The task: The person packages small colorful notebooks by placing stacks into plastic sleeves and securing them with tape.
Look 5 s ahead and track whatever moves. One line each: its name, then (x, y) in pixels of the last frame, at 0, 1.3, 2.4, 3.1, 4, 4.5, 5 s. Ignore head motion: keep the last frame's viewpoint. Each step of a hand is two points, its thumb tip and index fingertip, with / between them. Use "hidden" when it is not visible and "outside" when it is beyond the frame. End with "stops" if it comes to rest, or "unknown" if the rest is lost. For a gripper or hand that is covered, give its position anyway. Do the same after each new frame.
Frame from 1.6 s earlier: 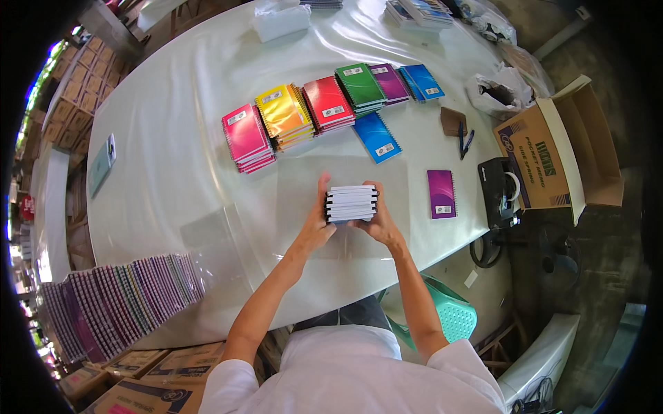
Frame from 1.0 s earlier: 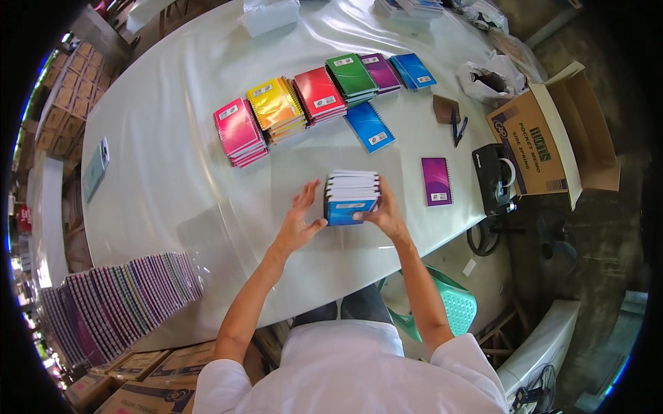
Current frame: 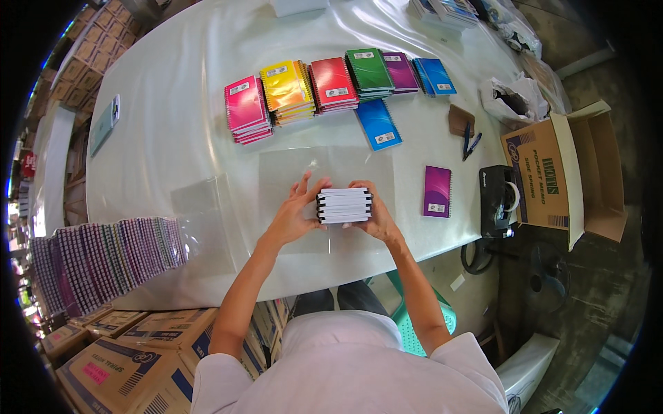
stack of small spiral notebooks with blue cover: (344, 205) (328, 202) stops
clear plastic wrapping sheet: (327, 199) (323, 203) (311, 202) (305, 204) (307, 202) (310, 204) (313, 205)
left hand: (328, 231)/(327, 179) (294, 216)/(292, 196) (318, 191)/(304, 171) (312, 189)/(297, 173) (319, 196)/(298, 173) (320, 199)/(302, 175) (278, 230)/(254, 205)
right hand: (341, 230)/(353, 186) (385, 211)/(398, 214) (328, 224)/(326, 212) (347, 206)/(347, 208) (351, 224)/(333, 214) (356, 227)/(334, 219) (341, 228)/(332, 222)

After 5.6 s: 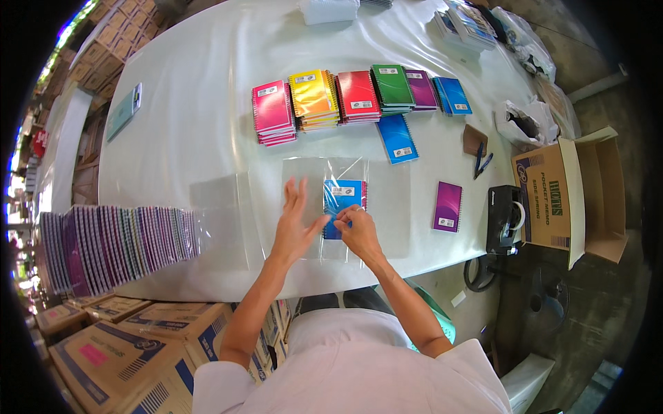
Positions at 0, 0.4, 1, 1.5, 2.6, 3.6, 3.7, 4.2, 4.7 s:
stack of small spiral notebooks with blue cover: (344, 205) (350, 209) (348, 212) (344, 210) (345, 209) (358, 211) (358, 210) (359, 213) (361, 207)
clear plastic wrapping sheet: (333, 208) (341, 209) (348, 212) (344, 210) (345, 209) (358, 211) (358, 210) (359, 213) (361, 207)
left hand: (320, 216)/(303, 182) (342, 208)/(368, 182) (349, 200)/(365, 201) (340, 202)/(385, 170) (341, 202)/(379, 157) (354, 197)/(375, 194) (353, 196)/(371, 194) (354, 196)/(365, 193) (328, 162)/(319, 140)
right hand: (337, 223)/(341, 226) (345, 224)/(345, 222) (379, 233)/(355, 221) (463, 238)/(465, 229) (390, 227)/(399, 224) (369, 211)/(376, 206) (369, 207)/(375, 201) (370, 200)/(368, 191) (371, 204)/(369, 176)

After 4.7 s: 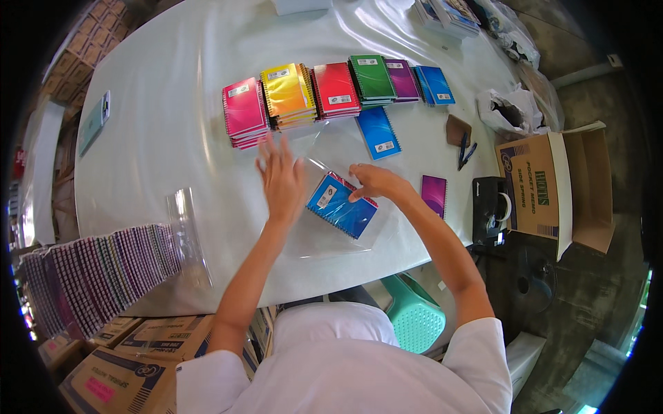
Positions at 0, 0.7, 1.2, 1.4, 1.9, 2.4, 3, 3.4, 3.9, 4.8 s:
left hand: (305, 163)/(293, 140) (338, 227)/(303, 194) (328, 236)/(298, 188) (336, 232)/(311, 187) (318, 237)/(323, 215) (318, 236)/(325, 211) (325, 215)/(335, 198) (330, 211)/(340, 192) (307, 230)/(333, 207) (303, 224)/(332, 201)
right hand: (352, 201)/(348, 172) (363, 223)/(361, 189) (353, 241)/(367, 184) (333, 241)/(356, 182) (349, 246)/(357, 211) (351, 246)/(357, 211) (348, 215)/(355, 206) (347, 210)/(345, 198) (457, 223)/(458, 214) (473, 246)/(470, 246)

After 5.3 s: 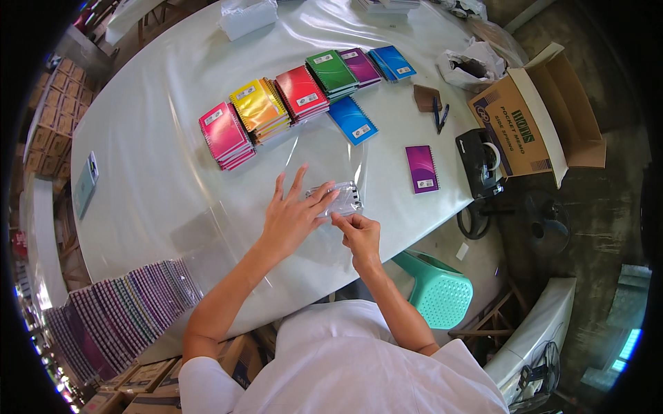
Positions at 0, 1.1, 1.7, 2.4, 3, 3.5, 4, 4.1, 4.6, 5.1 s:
stack of small spiral notebooks with blue cover: (335, 201) (330, 201) (321, 204) (325, 203) (324, 201) (327, 205) (332, 202) (320, 205) (324, 205) (328, 203)
clear plastic wrapping sheet: (335, 201) (330, 201) (321, 204) (325, 203) (324, 201) (327, 205) (332, 202) (320, 205) (324, 205) (328, 203)
left hand: (323, 220)/(333, 192) (324, 234)/(302, 166) (277, 221)/(266, 184) (315, 236)/(321, 208) (317, 204)/(313, 178) (312, 219)/(327, 192) (302, 224)/(321, 199) (296, 225)/(316, 199) (294, 225)/(317, 198) (309, 222)/(328, 196)
right hand: (333, 216)/(335, 227) (341, 223)/(335, 180) (321, 191)/(313, 177) (345, 228)/(341, 207) (335, 202)/(338, 193) (337, 205)/(328, 197) (498, 181)/(499, 180) (496, 182)/(495, 183) (497, 203)/(498, 204) (328, 217)/(326, 230)

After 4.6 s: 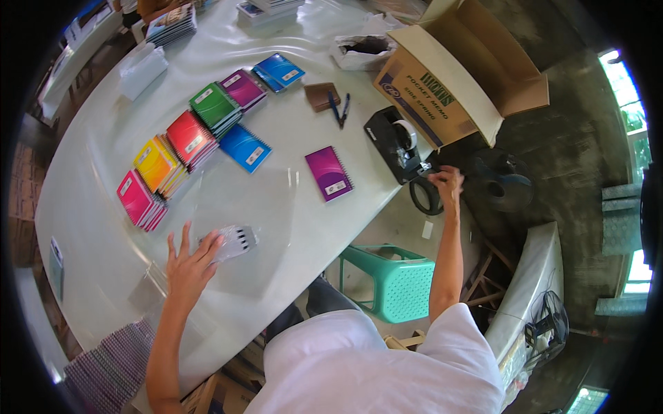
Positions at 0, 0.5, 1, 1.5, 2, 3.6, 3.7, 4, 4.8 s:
stack of small spiral notebooks with blue cover: (231, 242) (230, 241) (238, 236) (205, 255) hidden hidden hidden hidden hidden
clear plastic wrapping sheet: (231, 242) (230, 241) (238, 236) (205, 255) hidden hidden hidden hidden hidden
purple spiral notebook: (243, 88) (243, 88) (243, 88) (243, 88) (243, 88) (241, 87) (243, 85) (234, 89) (200, 169)
left hand: (212, 268)/(219, 239) (222, 262)/(226, 235) (243, 265)/(240, 215) (222, 297)/(203, 265) outside (225, 211)/(217, 184) (227, 206)/(218, 179) (226, 127)/(224, 122) (186, 172)/(202, 166)
right hand: (433, 179)/(435, 179) (231, 255)/(236, 267) (254, 254)/(257, 260) (222, 234)/(219, 240) unknown

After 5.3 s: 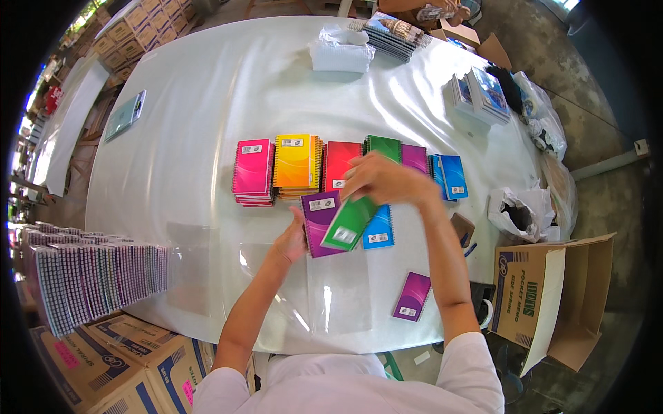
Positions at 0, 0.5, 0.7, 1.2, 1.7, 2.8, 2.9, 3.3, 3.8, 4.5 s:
purple spiral notebook: (320, 219) (289, 229) (277, 231) (232, 231) hidden hidden hidden hidden hidden hidden
green spiral notebook: (349, 223) (315, 229) (305, 241) (303, 251) (290, 245) hidden hidden hidden hidden hidden
red spiral notebook: (341, 165) (348, 167) (323, 216) (280, 237) (281, 252) (273, 223) (276, 221) hidden hidden hidden
yellow spiral notebook: (294, 161) (294, 161) (294, 161) (306, 157) (246, 240) (314, 241) (318, 241) (323, 235) (313, 224) hidden
pink spiral notebook: (253, 167) (253, 167) (253, 167) (253, 167) (253, 167) (295, 224) (298, 224) (278, 204) hidden hidden
green spiral notebook: (384, 149) (384, 149) (384, 149) (384, 149) (384, 149) (388, 157) (366, 162) (294, 229) (296, 259) (275, 249)
red spiral notebook: hidden hidden (330, 167) (330, 167) (330, 167) (330, 167) (330, 167) (343, 170) (284, 226) (249, 257)
yellow spiral notebook: hidden hidden hidden hidden (298, 161) (298, 161) (298, 161) (298, 161) (298, 161) (258, 232)
left hand: (293, 205)/(328, 207) (306, 231)/(319, 220) (274, 222)/(311, 221) (262, 243)/(275, 228) (235, 237)/(266, 225) (281, 232)/(293, 218) (284, 231)/(296, 217) (289, 235)/(297, 219) (265, 231)/(287, 219) (245, 237)/(261, 222)
right hand: (357, 197)/(346, 199) (359, 171)/(367, 172) (329, 195)/(327, 188) (316, 163)/(332, 164) (240, 206)/(240, 198) (405, 165)/(419, 169) (390, 173)/(394, 179) (352, 183)/(371, 188) (314, 234)/(326, 241) (270, 210)/(290, 211)

